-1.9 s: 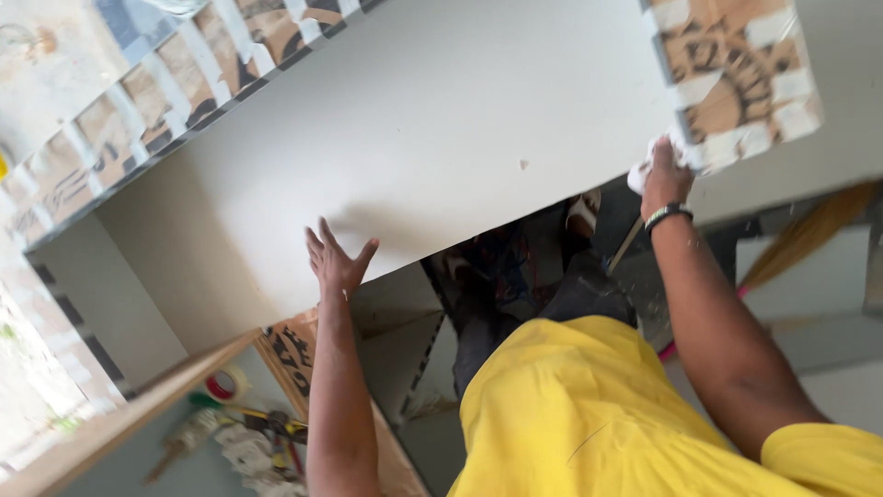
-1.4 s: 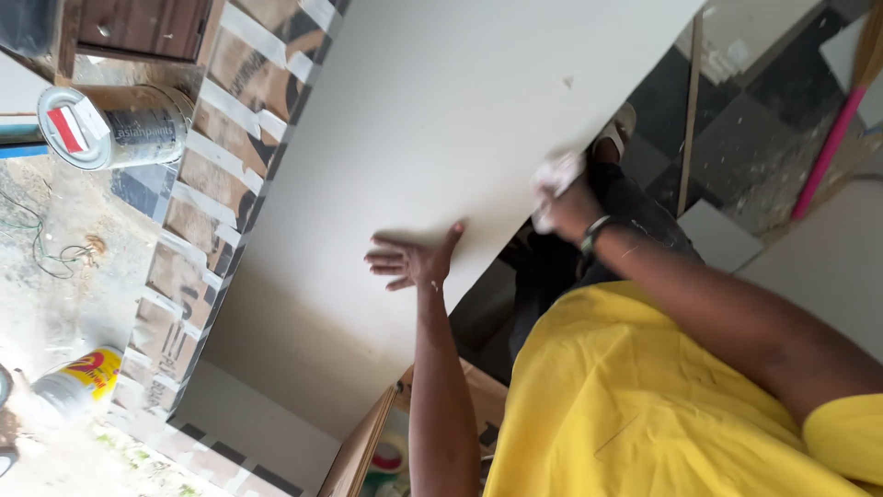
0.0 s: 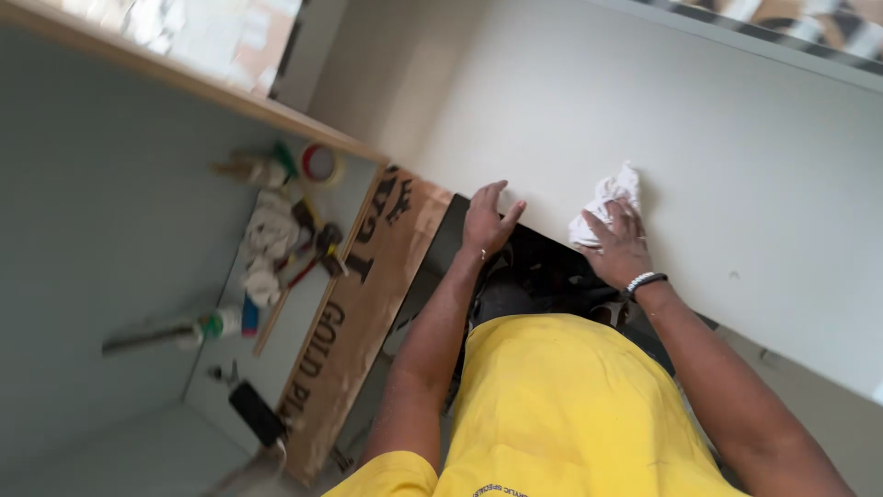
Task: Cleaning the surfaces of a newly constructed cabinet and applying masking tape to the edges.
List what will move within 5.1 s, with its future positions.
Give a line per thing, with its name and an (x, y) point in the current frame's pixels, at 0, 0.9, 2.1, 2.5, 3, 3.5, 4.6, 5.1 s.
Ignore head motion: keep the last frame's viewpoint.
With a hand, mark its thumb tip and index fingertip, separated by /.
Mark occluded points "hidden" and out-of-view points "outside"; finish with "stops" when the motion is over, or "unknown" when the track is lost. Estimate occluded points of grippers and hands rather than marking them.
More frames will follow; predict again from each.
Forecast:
white cleaning rag: (607, 204) (458, 160) (465, 164) (646, 92) stops
masking tape roll with red core: (322, 164) (313, 154) (404, 316) (485, 336) (578, 297) (493, 315) (590, 432) (647, 457)
left hand: (520, 201)/(498, 179) (335, 172)/(321, 159) (404, 326)/(391, 302) (468, 332)/(467, 313) (553, 286)/(551, 271) (479, 292)/(479, 291) (575, 411)/(569, 395) (641, 432)/(633, 418)
right hand: (580, 252)/(586, 213) (453, 183)/(458, 157) (468, 160)/(467, 142) (687, 117)/(702, 99) (577, 301)/(580, 286) (483, 321)/(499, 297) (585, 448)/(577, 411) (634, 463)/(626, 412)

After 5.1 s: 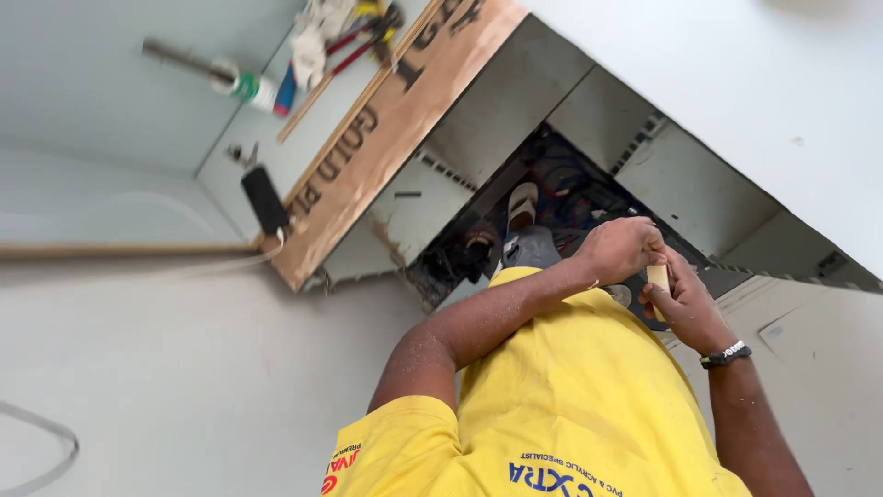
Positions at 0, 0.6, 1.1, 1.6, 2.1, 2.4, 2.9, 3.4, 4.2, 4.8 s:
masking tape roll with red core: (658, 289) (645, 214) (614, 164) (737, 309) (809, 350) (817, 349) (835, 323) (840, 288) (759, 289) (799, 281)
left hand: (662, 258)/(656, 249) (657, 201)/(656, 195) (636, 124)/(647, 117) (713, 174)/(722, 175) (747, 292)/(751, 288) (756, 313)/(753, 302) (848, 328)/(851, 298) (875, 268)/(865, 256) (843, 266)/(871, 244) (856, 255)/(881, 238)
right hand: (644, 286)/(649, 246) (655, 200)/(645, 202) (647, 152)/(632, 152) (782, 310)/(773, 294) (847, 350)/(831, 329) (840, 349)/(843, 325) (798, 328)/(861, 310) (838, 296)/(863, 273) (797, 260)/(810, 253) (843, 285)/(827, 273)

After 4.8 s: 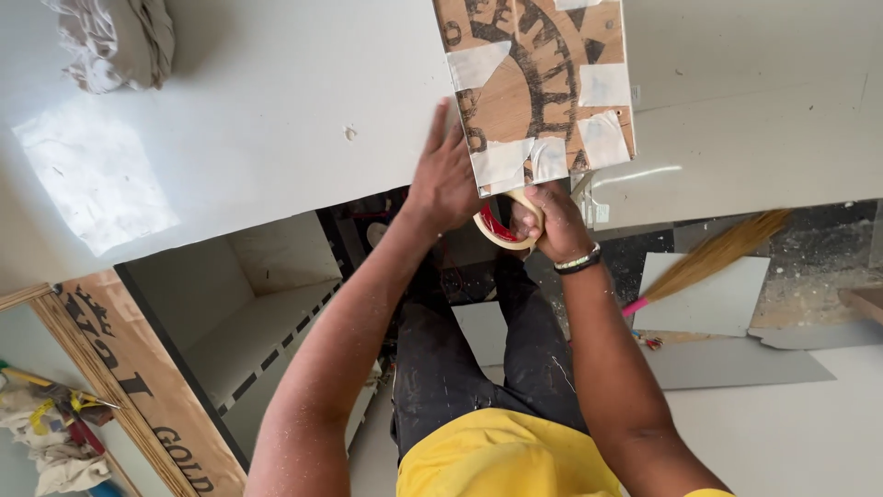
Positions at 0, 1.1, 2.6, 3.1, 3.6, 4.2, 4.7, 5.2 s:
masking tape roll with red core: (506, 221) (469, 242) (440, 241) (383, 233) (394, 225) (406, 216) (468, 240) (573, 263)
left hand: (504, 166)/(505, 121) (475, 249)/(465, 240) (414, 204)/(400, 153) (356, 189)/(352, 188) (348, 174)/(321, 169) (363, 188)/(362, 161) (370, 193)/(355, 157) outside
right hand: (534, 186)/(517, 185) (479, 274)/(479, 204) (416, 247)/(432, 189) (383, 211)/(378, 209) (395, 189)/(388, 192) (401, 202)/(400, 175) (484, 212)/(469, 218) (576, 237)/(565, 240)

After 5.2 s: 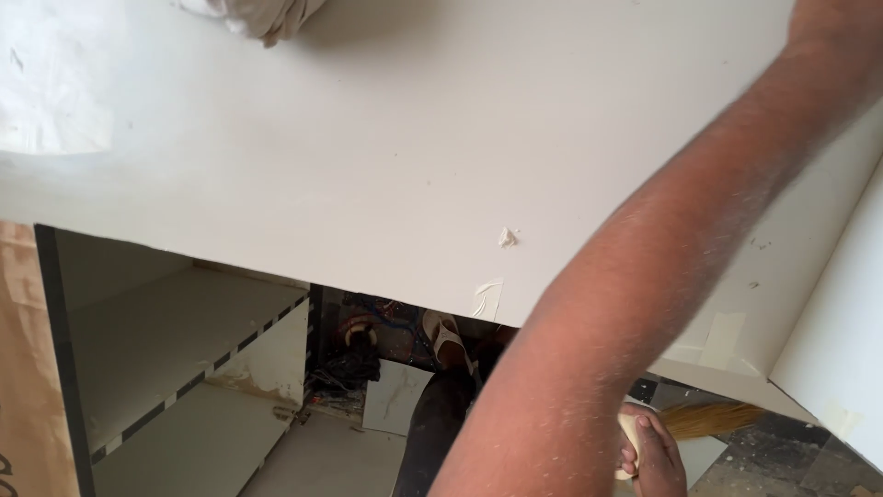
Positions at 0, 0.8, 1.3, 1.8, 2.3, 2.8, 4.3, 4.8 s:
white cleaning rag: (259, 14) (259, 14) outside outside (580, 102) (329, 164) outside (60, 226)
masking tape roll with red core: (628, 442) (613, 432) hidden hidden hidden outside hidden hidden
left hand: (867, 35)/(864, 21) outside outside (860, 79)/outside outside (425, 200)/(290, 143) outside (81, 273)/(6, 231)

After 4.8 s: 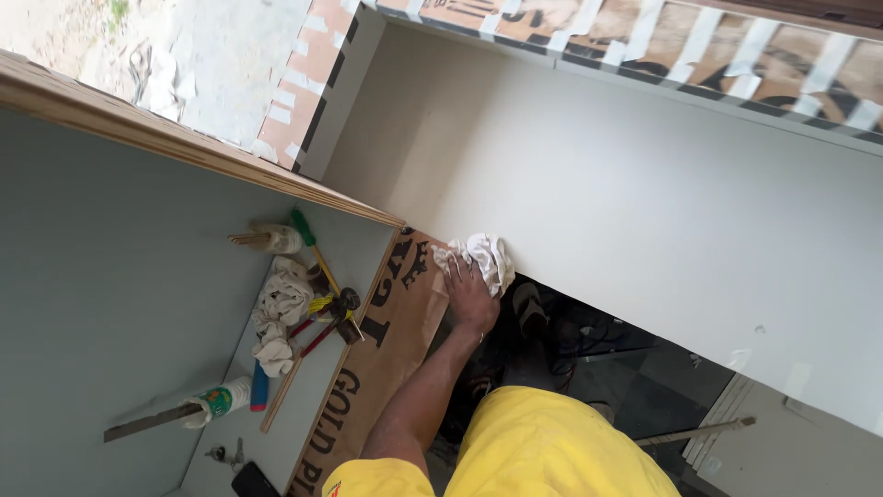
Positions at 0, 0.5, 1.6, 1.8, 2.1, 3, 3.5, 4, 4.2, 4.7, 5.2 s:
white cleaning rag: (479, 262) (515, 395) (329, 266) stops
masking tape roll with red core: hidden outside (519, 345) (482, 317) (468, 290) (508, 345) (528, 373) (643, 439) (641, 443) (648, 447) (536, 352)
left hand: (496, 289)/(470, 259) (525, 401)/(517, 393) (519, 352)/(518, 324) (487, 305)/(484, 301) (490, 244)/(486, 241) (474, 266)/(492, 230) (491, 277)/(490, 251) (500, 256)/(503, 259) (489, 249)/(499, 253) (481, 253)/(490, 250) (547, 347)/(542, 336)

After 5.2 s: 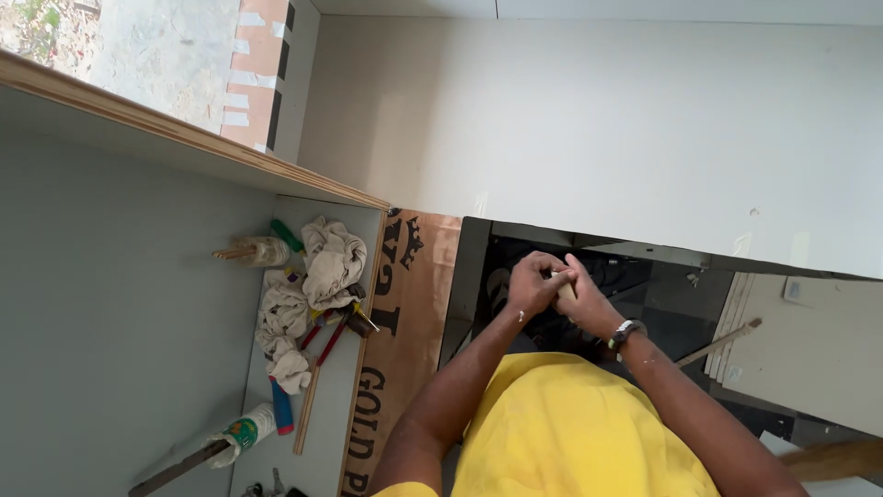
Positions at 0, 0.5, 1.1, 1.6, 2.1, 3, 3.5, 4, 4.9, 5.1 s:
masking tape roll with red core: (564, 287) (529, 268) (518, 267) (511, 266) (674, 340) (609, 292) (582, 261) (595, 279) (621, 317) (611, 297)
left hand: (575, 277)/(565, 271) (538, 227)/(533, 225) (543, 223)/(540, 201) (534, 206)/(536, 196) (534, 224)/(532, 200) (616, 279)/(607, 276) (606, 207)/(586, 188) (581, 242)/(591, 205) (633, 301)/(624, 297) (641, 247)/(632, 246)
right hand: (559, 297)/(572, 256) (529, 259)/(524, 244) (531, 239)/(524, 247) (521, 248)/(517, 252) (675, 324)/(657, 316) (605, 309)/(610, 266) (592, 249)/(583, 238) (574, 245)/(567, 246) (613, 325)/(631, 286) (615, 274)/(607, 260)

